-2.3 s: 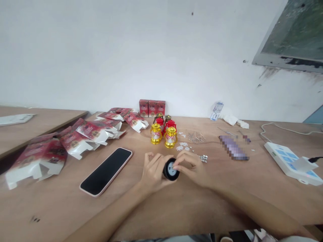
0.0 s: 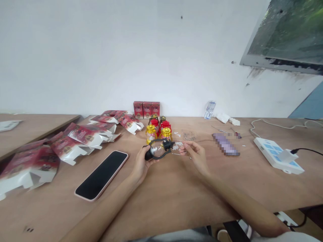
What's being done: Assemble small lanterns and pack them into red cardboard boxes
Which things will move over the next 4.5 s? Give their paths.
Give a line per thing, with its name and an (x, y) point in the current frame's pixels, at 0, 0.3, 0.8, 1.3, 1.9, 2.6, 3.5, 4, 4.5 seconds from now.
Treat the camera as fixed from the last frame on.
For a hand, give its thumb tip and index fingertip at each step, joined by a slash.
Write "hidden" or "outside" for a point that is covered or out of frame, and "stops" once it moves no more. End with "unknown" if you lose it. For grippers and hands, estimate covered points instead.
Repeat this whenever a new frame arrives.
black mini lantern: (158, 149) (160, 151) (161, 151) (163, 153) (164, 154) (161, 155) (164, 184) (175, 156) (176, 156)
thin wire lantern handle: (180, 149) (181, 150) (180, 151) (181, 154) (181, 157) (182, 159) hidden hidden hidden
red cardboard lantern box: (85, 136) (85, 136) (85, 136) (85, 136) (85, 136) (85, 136) (85, 136) (84, 135) (112, 124)
left hand: (151, 146)/(152, 147) (154, 147)/(154, 148) (157, 149)/(154, 148) (159, 153)/(155, 148) (159, 151)/(156, 149) (154, 150)/(154, 150) (163, 156)/(165, 160) (95, 146)/(105, 135) (114, 130)/(113, 117)
right hand: (185, 143)/(183, 144) (185, 145)/(183, 145) (183, 151)/(181, 151) (184, 156)/(184, 155) (181, 162)/(183, 162) (187, 156)/(189, 154) (168, 191)/(163, 173) (172, 161)/(176, 152) (188, 147)/(190, 138)

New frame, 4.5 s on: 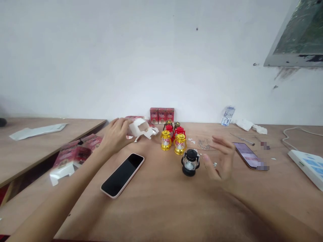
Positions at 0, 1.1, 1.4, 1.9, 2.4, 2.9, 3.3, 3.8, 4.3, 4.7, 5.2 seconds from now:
red cardboard lantern box: (134, 129) (181, 125) (182, 127) (178, 135) (179, 140) (182, 142) hidden (176, 120) (175, 135) (180, 138) (170, 124)
left hand: (134, 134)/(133, 122) (172, 134)/(180, 130) (179, 137)/(179, 122) (179, 139)/(181, 125) (185, 144)/(186, 132) (186, 148)/(188, 138) (179, 161)/(174, 133) (174, 124)/(159, 105) (173, 126)/(168, 101) (175, 131)/(166, 107) (172, 127)/(154, 113)
right hand: (204, 154)/(206, 146) (194, 130)/(187, 118) (194, 130)/(190, 118) (189, 132)/(185, 121) (185, 139)/(190, 129) (185, 143)/(190, 129) (186, 149)/(180, 129) (168, 152)/(162, 142) (180, 142)/(181, 121) (183, 138)/(185, 113) unknown

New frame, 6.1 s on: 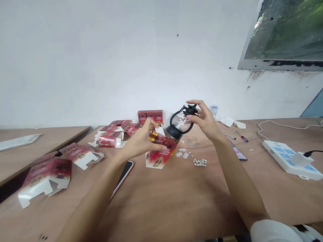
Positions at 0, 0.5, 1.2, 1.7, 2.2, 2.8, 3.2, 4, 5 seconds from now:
black mini lantern: (181, 122) (176, 125) (174, 133) (177, 130) (176, 131) hidden hidden hidden hidden
red cardboard lantern box: (161, 149) (168, 150) (169, 146) (173, 140) (172, 142) (172, 143) (170, 142) (169, 140) (169, 135)
left hand: (165, 148)/(155, 131) (172, 146)/(159, 130) (173, 145)/(161, 128) (172, 142)/(169, 121) (171, 143)/(169, 126) (172, 145)/(163, 120) (169, 141)/(165, 119) (167, 136)/(163, 116) (164, 132)/(167, 120)
right hand: (187, 116)/(187, 104) (172, 127)/(172, 114) (175, 130)/(170, 134) (194, 112)/(185, 105) (177, 121)/(191, 91) (180, 131)/(171, 122) (180, 121)/(168, 118) (172, 141)/(164, 117) (174, 132)/(175, 126)

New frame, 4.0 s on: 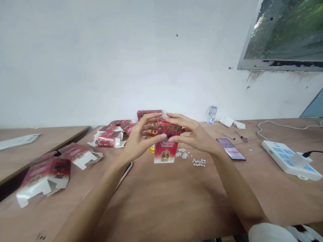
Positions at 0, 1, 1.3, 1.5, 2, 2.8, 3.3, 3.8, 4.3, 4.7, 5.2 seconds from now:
red cardboard lantern box: (167, 141) (167, 135) (182, 110) (176, 115) (166, 117) stops
left hand: (165, 136)/(161, 116) (163, 132)/(166, 120) (208, 181)/(222, 159) unknown
right hand: (170, 141)/(162, 117) (172, 132)/(173, 126) (185, 107)/(192, 95) (175, 113)/(180, 103) (168, 117)/(169, 107) (187, 156)/(183, 151) (183, 161)/(179, 160) (183, 160)/(179, 158) (182, 163)/(175, 157) (182, 163)/(177, 160) (185, 160)/(181, 159)

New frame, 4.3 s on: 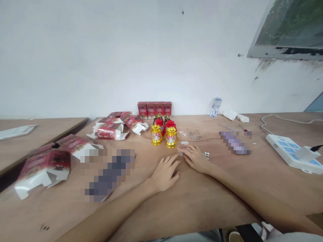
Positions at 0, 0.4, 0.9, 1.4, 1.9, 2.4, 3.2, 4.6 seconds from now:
gold mini lantern: (171, 137) (171, 137) (171, 137) (171, 137) (171, 137) (180, 138) (167, 159) (172, 167)
left hand: (178, 173)/(182, 163) (179, 173)/(183, 162) (177, 172)/(179, 162) (157, 150)/(158, 145) (175, 149)/(186, 146) (177, 138)/(182, 137) (169, 163)/(168, 152) (174, 169)/(172, 159)
right hand: (185, 156)/(178, 150) (185, 156)/(180, 153) (188, 153)/(183, 152) (185, 155)/(181, 150) (186, 156)/(177, 151) (202, 161)/(203, 149) (191, 151)/(191, 141) (198, 148)/(196, 149)

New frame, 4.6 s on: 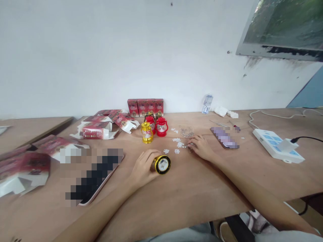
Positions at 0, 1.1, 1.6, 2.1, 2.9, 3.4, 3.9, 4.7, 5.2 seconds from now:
gold mini lantern: (161, 165) (159, 165) (168, 172) (164, 164) (147, 149) (140, 145) (134, 142) (169, 169) (168, 166)
silver button battery: hidden (189, 145) (171, 172) (165, 164) hidden hidden hidden hidden hidden
silver button battery: hidden hidden hidden hidden hidden hidden (188, 144) (172, 165) (169, 164)
left hand: (163, 167)/(162, 157) (161, 165)/(160, 157) (168, 168)/(171, 159) (166, 168)/(164, 157) (150, 153)/(144, 147) unknown
right hand: (189, 145)/(188, 146) (187, 144)/(185, 146) (175, 171)/(174, 172) (190, 142)/(190, 143) (189, 149)/(189, 151) (189, 148)/(189, 151) (189, 143)/(188, 145) (177, 166)/(174, 165) (187, 149)/(184, 148)

